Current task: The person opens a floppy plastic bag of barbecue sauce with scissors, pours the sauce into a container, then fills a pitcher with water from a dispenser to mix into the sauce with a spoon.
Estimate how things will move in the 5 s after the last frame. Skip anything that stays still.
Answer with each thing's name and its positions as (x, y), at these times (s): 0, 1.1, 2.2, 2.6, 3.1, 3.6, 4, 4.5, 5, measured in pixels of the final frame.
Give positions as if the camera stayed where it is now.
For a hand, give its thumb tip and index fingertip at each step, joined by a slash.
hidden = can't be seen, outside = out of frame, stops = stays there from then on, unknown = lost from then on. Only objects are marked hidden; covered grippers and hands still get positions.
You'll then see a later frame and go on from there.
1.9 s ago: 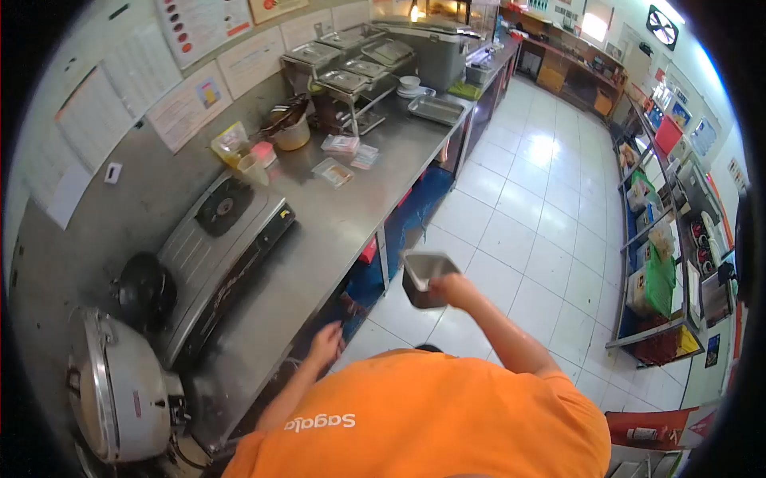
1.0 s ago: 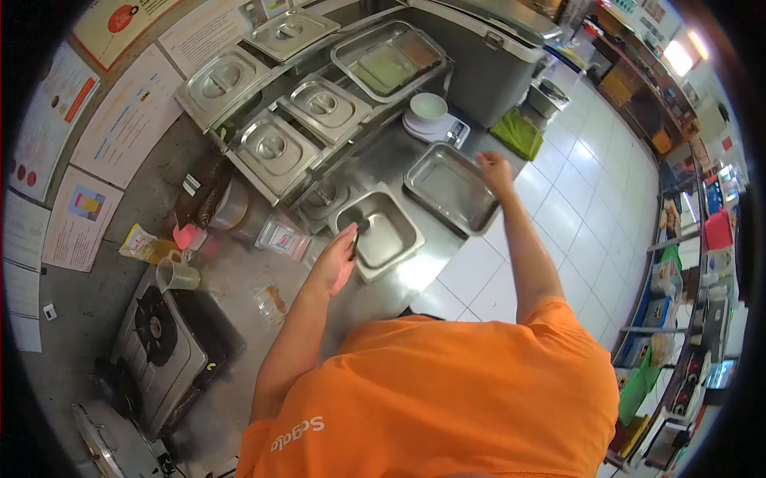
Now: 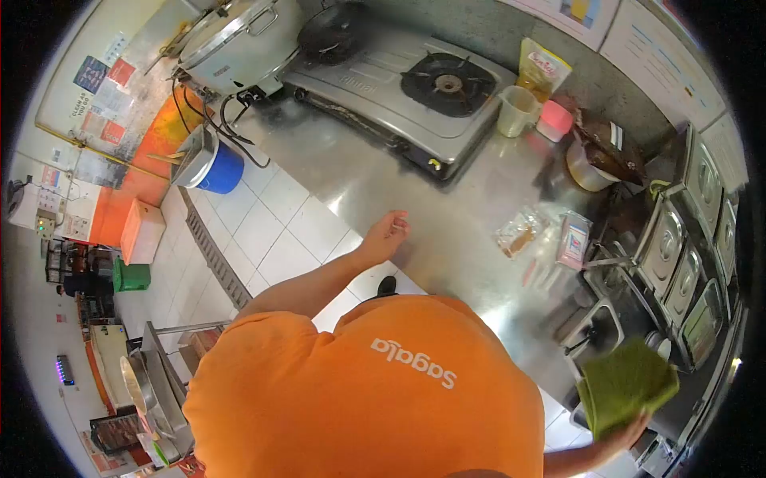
green cloth: (626, 385) (279, 132) (550, 371) (591, 455) (623, 427) stops
left hand: (403, 232)/(405, 216) (245, 298)/(248, 296) (562, 385)/(573, 371) (567, 373)/(571, 354) (558, 350)/(555, 345) (406, 303)/(414, 310) (414, 317)/(421, 319) (433, 329)/(438, 330) (544, 303)/(538, 308)
right hand: (634, 413)/(642, 404) (266, 150)/(267, 134) (572, 426)/(573, 405) (621, 471)/(623, 468) (630, 411)/(628, 407) outside/(577, 470) (536, 456)/(539, 440) (579, 419)/(571, 415) (619, 297)/(615, 306)

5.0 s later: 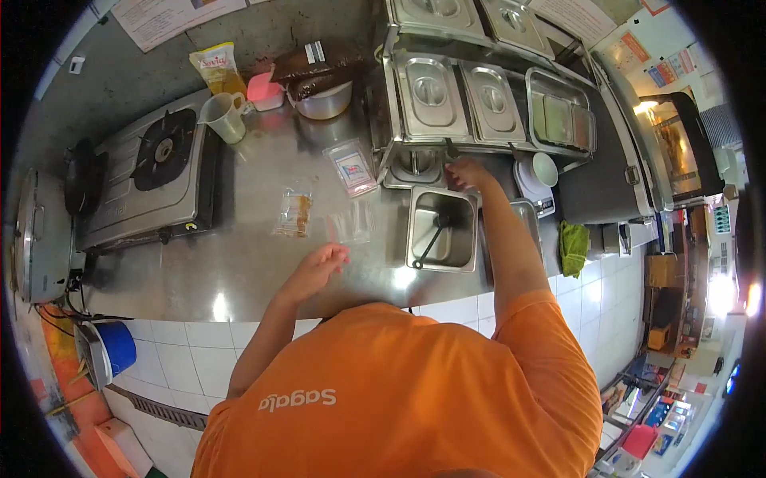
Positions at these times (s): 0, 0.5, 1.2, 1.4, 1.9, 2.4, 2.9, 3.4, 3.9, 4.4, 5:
plastic bag of barbecue sauce: (317, 59) (317, 59) (298, 30) (282, 122) (404, 253) (552, 415) (571, 412) (556, 403) (516, 379) (405, 378) (250, 437)
left hand: (343, 254)/(349, 259) (293, 95)/(262, 88) outside (300, 60)/(283, 50) (385, 387)/(387, 385) (568, 418)/(574, 392) (599, 414)/(598, 412) (584, 412)/(584, 409) (539, 399)/(540, 395) (379, 409)/(392, 396) outside
right hand: (445, 168)/(451, 177) (499, 207)/(497, 203) (475, 205)/(452, 205) (383, 160)/(318, 199) (519, 222)/(494, 193) (592, 434)/(599, 435) (589, 431)/(598, 421) (580, 410)/(582, 412) (553, 403)/(556, 407) (438, 420)/(443, 423) (267, 460)/(271, 459)

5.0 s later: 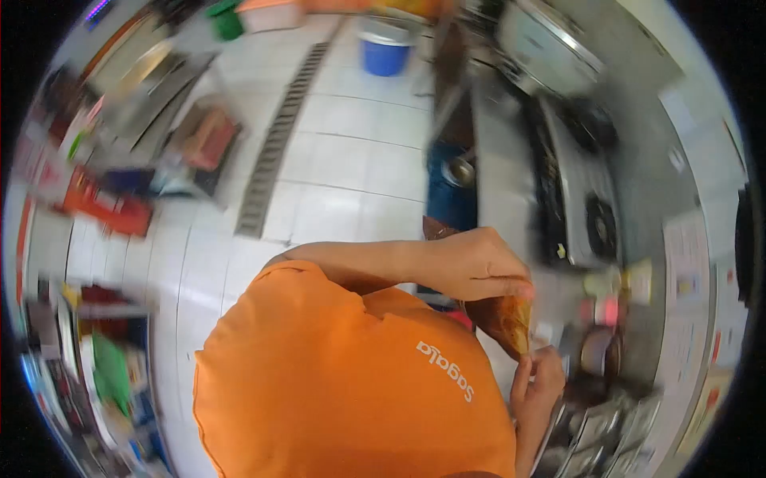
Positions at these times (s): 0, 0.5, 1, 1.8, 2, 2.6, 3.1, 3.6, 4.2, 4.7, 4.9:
plastic bag of barbecue sauce: (499, 317) (229, 290) (75, 261) (41, 243) (40, 259) (44, 297) (46, 272) (81, 204) (210, 44) outside outside
left hand: (526, 300)/(517, 293) (195, 262)/(215, 269) (63, 269)/(70, 264) (50, 254)/(54, 252) (48, 274)/(57, 272) (45, 292)/(53, 293) (48, 268)/(56, 266) (71, 197)/(82, 201) (202, 31)/(208, 38) outside outside
right hand: (524, 357)/(529, 363) (286, 310)/(298, 294) (84, 228)/(81, 225) (37, 220)/(36, 220) (34, 232)/(35, 232) (39, 284)/(40, 284) (41, 262)/(43, 260) (77, 197)/(79, 193) (248, 72)/(256, 74) (434, 13)/(437, 17) (472, 27)/(474, 30)

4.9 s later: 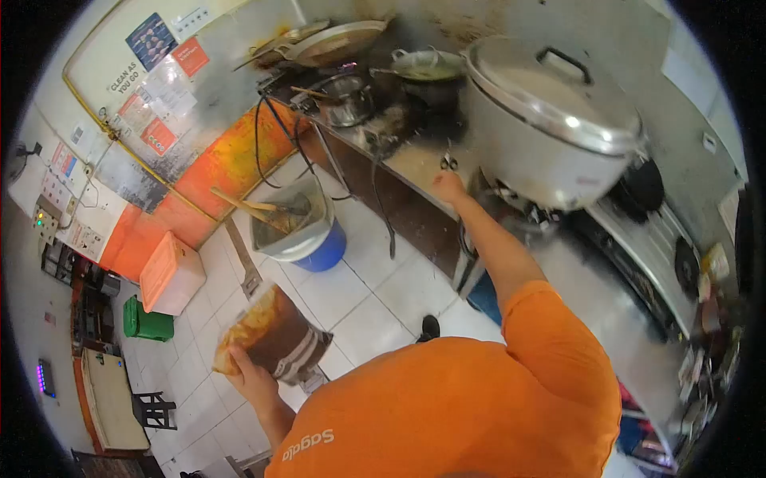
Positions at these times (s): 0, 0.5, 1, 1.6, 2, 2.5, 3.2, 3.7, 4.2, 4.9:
plastic bag of barbecue sauce: (275, 337) (263, 293) (247, 258) (240, 226) (268, 236) (384, 308) outside hidden hidden hidden
black-handled scissors: (449, 159) (449, 153) (452, 151) (349, 147) (351, 231) (502, 359) hidden hidden hidden (666, 411)
left hand: (228, 348)/(231, 335) (227, 299)/(240, 298) (214, 256)/(231, 259) (208, 213)/(221, 210) (241, 207)/(261, 206) (366, 260)/(389, 262) (653, 472)/(655, 462) unknown
right hand: (431, 181)/(434, 180) (441, 169)/(446, 169) (447, 168)/(452, 169) (373, 185)/(362, 163) (376, 288)/(376, 237) (485, 408)/(525, 356) unknown

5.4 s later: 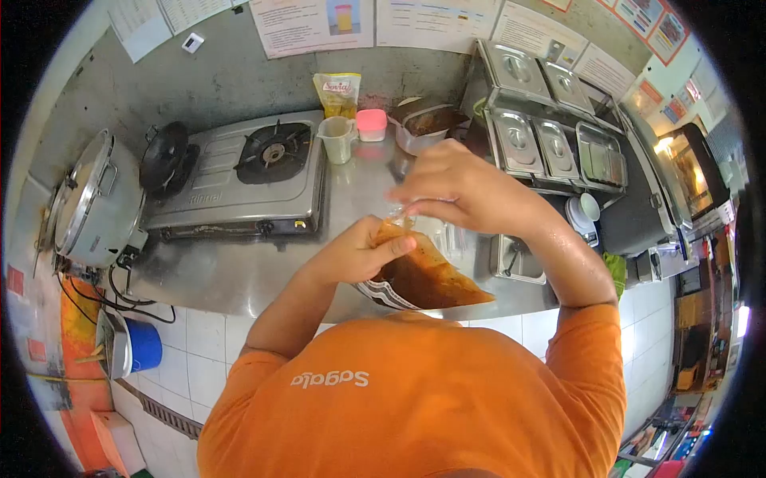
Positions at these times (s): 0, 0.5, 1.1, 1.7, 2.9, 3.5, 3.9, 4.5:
black spoon: hidden (517, 260) (517, 260) (509, 263) hidden (569, 246) stops
plastic bag of barbecue sauce: (421, 270) (406, 294) (436, 290) (599, 240) (626, 278) (553, 286) (560, 273) (567, 259)
thin sauce-stained plastic strip: (407, 219) (487, 177) (474, 277) stops
left hand: (411, 239)/(415, 248) (400, 265)/(414, 271) (433, 258)/(436, 269) (591, 212)/(582, 197) (639, 301)/(642, 256) (546, 266)/(553, 266) (542, 255)/(555, 253) (557, 254)/(565, 247)
right hand: (417, 213)/(404, 197) (481, 159)/(478, 158) (419, 331)/(447, 264) (508, 260)/(518, 250) (600, 323)/(601, 283) (568, 300)/(559, 274) (578, 269)/(562, 260) (574, 238)/(567, 230)

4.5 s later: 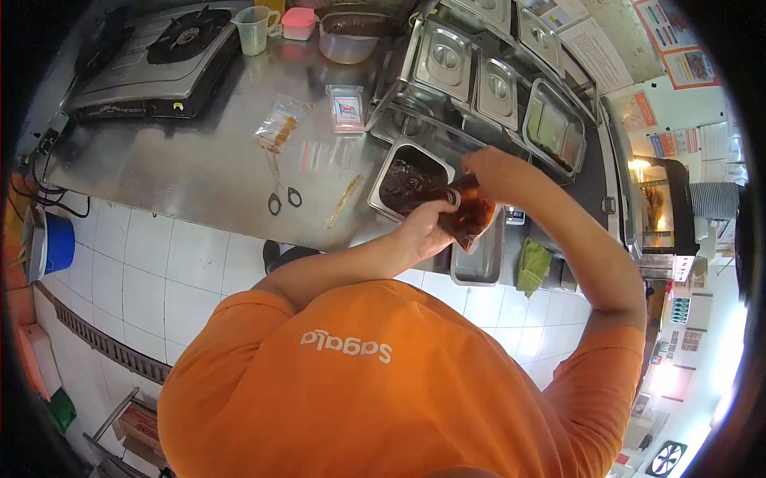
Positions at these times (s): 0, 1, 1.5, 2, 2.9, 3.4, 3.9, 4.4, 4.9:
plastic bag of barbecue sauce: (463, 210) (452, 216) (448, 220) (447, 223) (454, 219) (448, 226) (447, 234) stops
left hand: (452, 199)/(467, 197) (437, 190)/(458, 193) (438, 185)/(444, 192) (441, 198)/(441, 190) (455, 193)/(467, 197) (441, 195)/(451, 197) (431, 196)/(440, 197) (430, 199)/(439, 195) (430, 198)/(429, 197)
right hand: (480, 185)/(473, 172) (481, 232)/(471, 222) (485, 242)/(470, 238) (461, 248)/(446, 259) (456, 221)/(455, 238) (459, 242)/(455, 262) (462, 263)/(461, 282) (469, 260)/(459, 255) (467, 274)/(458, 262)

